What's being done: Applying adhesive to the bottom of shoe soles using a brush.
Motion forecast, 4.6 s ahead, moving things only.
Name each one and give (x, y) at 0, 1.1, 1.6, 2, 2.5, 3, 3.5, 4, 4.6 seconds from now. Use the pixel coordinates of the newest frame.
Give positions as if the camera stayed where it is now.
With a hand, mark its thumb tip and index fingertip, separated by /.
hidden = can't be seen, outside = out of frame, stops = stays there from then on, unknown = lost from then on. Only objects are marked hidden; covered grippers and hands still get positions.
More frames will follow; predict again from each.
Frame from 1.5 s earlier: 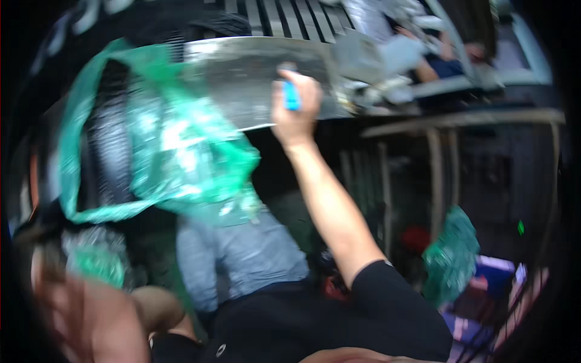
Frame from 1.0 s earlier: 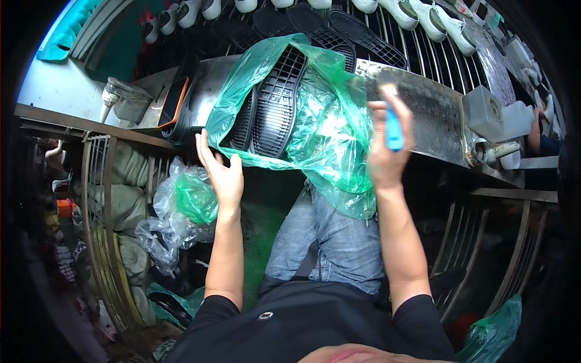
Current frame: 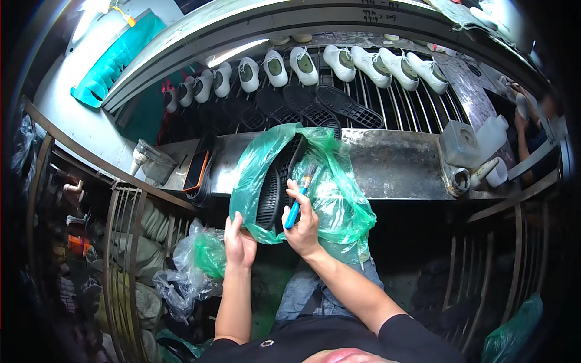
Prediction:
blue-handled brush: (300, 197) (298, 199) (296, 199) (300, 190) (313, 198) (319, 193) (316, 199) (316, 204) (310, 203)
green plastic bag: (304, 186) (318, 185) (317, 187) (311, 185) (313, 188) (306, 193) (293, 201) (301, 199) (301, 198)
stack of black soles: (280, 181) (294, 166) (291, 169) (294, 171) (295, 175) (299, 181) (253, 210) (296, 191) (292, 190)
black rubber sole: hidden hidden hidden (272, 178) (273, 182) (283, 196) (278, 211) (275, 205) (273, 205)
left hand: (237, 212)/(242, 202) (271, 206)/(259, 197) (259, 200)/(258, 199) (225, 202)/(233, 197) (264, 218)/(257, 205) (251, 236)/(261, 218) (267, 249)/(275, 237) (295, 257)/(291, 235) (280, 253)/(283, 239)
right hand: (288, 207)/(291, 190) (286, 215)/(288, 199) (284, 218)/(288, 197) (265, 215)/(293, 185) (275, 219)/(302, 194) (286, 217)/(309, 192) (290, 232)/(309, 201) (282, 232)/(306, 208) (283, 230)/(300, 205)

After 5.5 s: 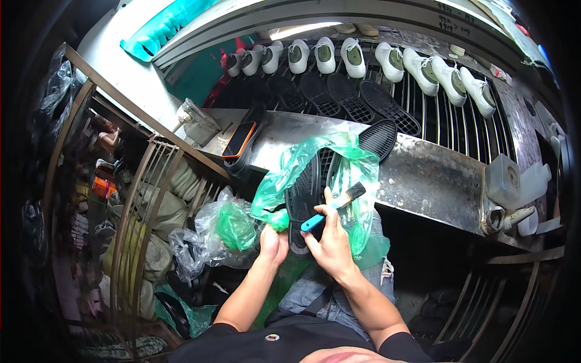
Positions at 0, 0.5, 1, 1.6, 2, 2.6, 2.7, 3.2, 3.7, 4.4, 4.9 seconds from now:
blue-handled brush: (333, 207) (348, 244) (401, 220) (408, 210) (399, 205) (406, 209) (405, 208) (401, 206) (382, 200) (499, 240) (498, 240)
green plastic bag: (322, 192) (269, 214) (217, 223) (229, 229) (228, 225) (232, 227) stops
stack of black soles: (327, 177) (273, 269) (315, 203) (377, 161) (374, 155) (379, 158) (377, 158) (371, 157) (350, 168) (350, 173) (350, 173)
black rubber sole: (304, 200) (298, 267) (346, 208) (391, 180) (387, 174) (392, 179) (393, 178) (386, 178) (352, 169) (397, 228) (398, 238)
black rubber sole: (377, 142) (377, 142) (377, 142) (377, 142) (377, 142) (377, 142) (377, 142) (354, 159) (319, 158) (316, 161) (316, 161)
left hand: (278, 214)/(288, 208) (241, 218)/(249, 213) (191, 223)/(186, 219) (225, 234)/(220, 232) (224, 230)/(220, 229) (231, 219)/(226, 205) (272, 202)/(273, 186) (343, 189)/(343, 169) (334, 193)/(333, 169) (357, 225)/(384, 230) (360, 233)/(385, 244)
right hand: (307, 233)/(322, 209) (332, 286)/(343, 255) (373, 246)/(398, 228) (379, 214)/(399, 208) (369, 207)/(393, 195) (377, 211)/(405, 194) (378, 210)/(406, 192) (371, 210)/(401, 189) (358, 203)/(376, 189) (497, 241)/(498, 236) (498, 240)/(499, 236)

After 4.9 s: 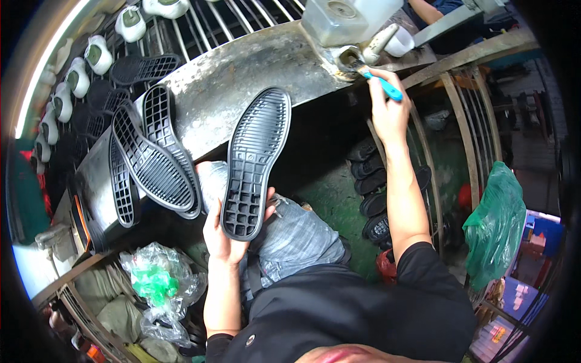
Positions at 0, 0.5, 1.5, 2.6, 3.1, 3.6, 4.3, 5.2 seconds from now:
blue-handled brush: (374, 78) (297, 106) (367, 89) (331, 89) (358, 98) (260, 223) (311, 119) (264, 82)
black rubber sole: (254, 163) (255, 164) (267, 150) (271, 153) (268, 154) (262, 150) (264, 155) (184, 49)
left hand: (214, 198)/(249, 180) (213, 194)/(248, 176) (211, 190)/(247, 170) (219, 196)/(241, 166) (215, 191)/(239, 163) (211, 189)/(239, 169) (217, 190)/(240, 163) (184, 57)/(169, 58)
right hand: (375, 78)/(373, 73) (288, 110)/(289, 103) (357, 82)/(354, 79) (323, 83)/(327, 88) (355, 90)/(352, 91) (251, 237)/(251, 216) (302, 114)/(305, 119) (252, 86)/(255, 72)

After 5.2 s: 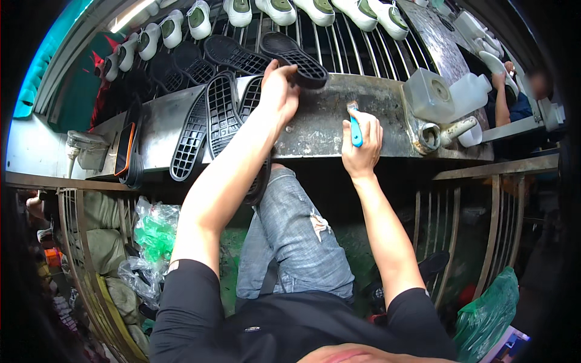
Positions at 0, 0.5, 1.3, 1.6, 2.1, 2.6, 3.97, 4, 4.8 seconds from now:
blue-handled brush: (355, 124) (353, 126) (353, 122) (357, 125) (442, 165) (438, 164) (439, 161) (439, 163) (342, 216)
black rubber sole: (294, 59) (278, 48) (278, 53) stops
black rubber sole: (190, 136) (190, 136) (168, 114) (156, 121) (280, 161) (319, 181) (330, 181) stops
left hand: (294, 67)/(277, 59) (301, 54)/(299, 53) (175, 150)/(162, 125) (142, 153)/(167, 121) (265, 190)/(268, 148) (272, 196)/(309, 191) (273, 190)/(315, 189) (272, 189)/(315, 188) (272, 191)/(303, 182)
right hand: (343, 123)/(351, 112) (342, 123)/(351, 113) (343, 120)/(351, 110) (348, 123)/(356, 113) (440, 161)/(439, 156) (443, 163)/(438, 158) (437, 154)/(438, 152) (439, 155)/(439, 154) (334, 218)/(334, 214)

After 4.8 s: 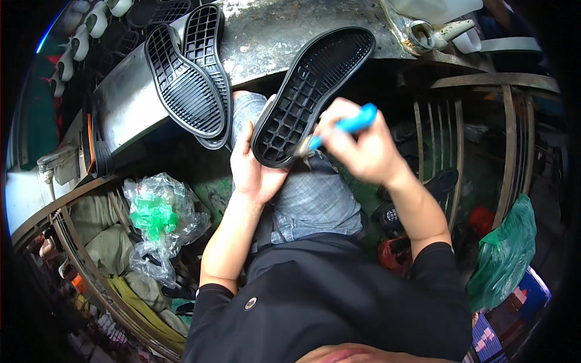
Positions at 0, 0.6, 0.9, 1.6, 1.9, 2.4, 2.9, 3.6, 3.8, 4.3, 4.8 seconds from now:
blue-handled brush: (331, 133) (403, 40) (400, 51) (293, 172) (355, 102) (331, 23) (315, 18) (339, 23) (393, 35) (495, 292) (528, 259)
black rubber sole: (307, 95) (316, 96) (314, 96) (305, 94) (305, 93) outside outside outside stops
green plastic bag: (502, 254) (502, 254) (502, 254) (502, 254) (502, 254) (502, 254) (502, 254) (502, 254) (502, 254) (502, 254) (515, 234)
left hand: (244, 123)/(279, 104) (241, 119)/(283, 94) (236, 118)/(288, 98) (246, 125)/(275, 114) (239, 111)/(279, 89) outside outside (316, 44)/(318, 39) (327, 91)/(328, 87) (348, 127)/(352, 114) (347, 130)/(350, 116)
right hand: (320, 138)/(320, 134) (396, 30)/(400, 33) (397, 45)/(396, 47) (278, 187)/(279, 163) (343, 106)/(341, 109) (319, 23)/(323, 11) (299, 18)/(308, 6) (327, 21)/(334, 10) (380, 36)/(390, 20) (485, 274)/(500, 284) (525, 243)/(533, 247)

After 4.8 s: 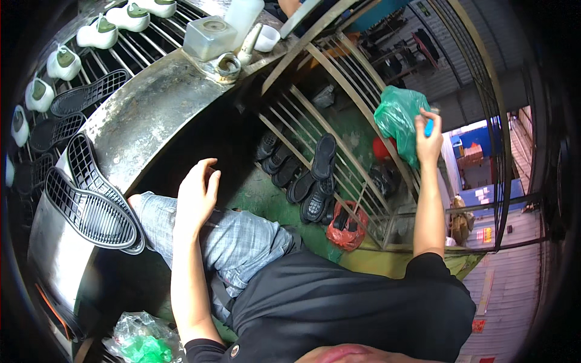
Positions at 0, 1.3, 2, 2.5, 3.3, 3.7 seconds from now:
blue-handled brush: (430, 123) (414, 88) (441, 150) (424, 199) (422, 184) (404, 129)
green plastic bag: (402, 123) (401, 131) (406, 131) (406, 144) stops
bundle of black soles: hidden hidden (419, 144) (419, 144) (419, 144) (405, 121)
right hand: (416, 117)/(425, 113) (407, 88)/(412, 86) (433, 144)/(438, 144) (420, 196)/(426, 195) (399, 184)/(420, 176) (389, 131)/(408, 120)

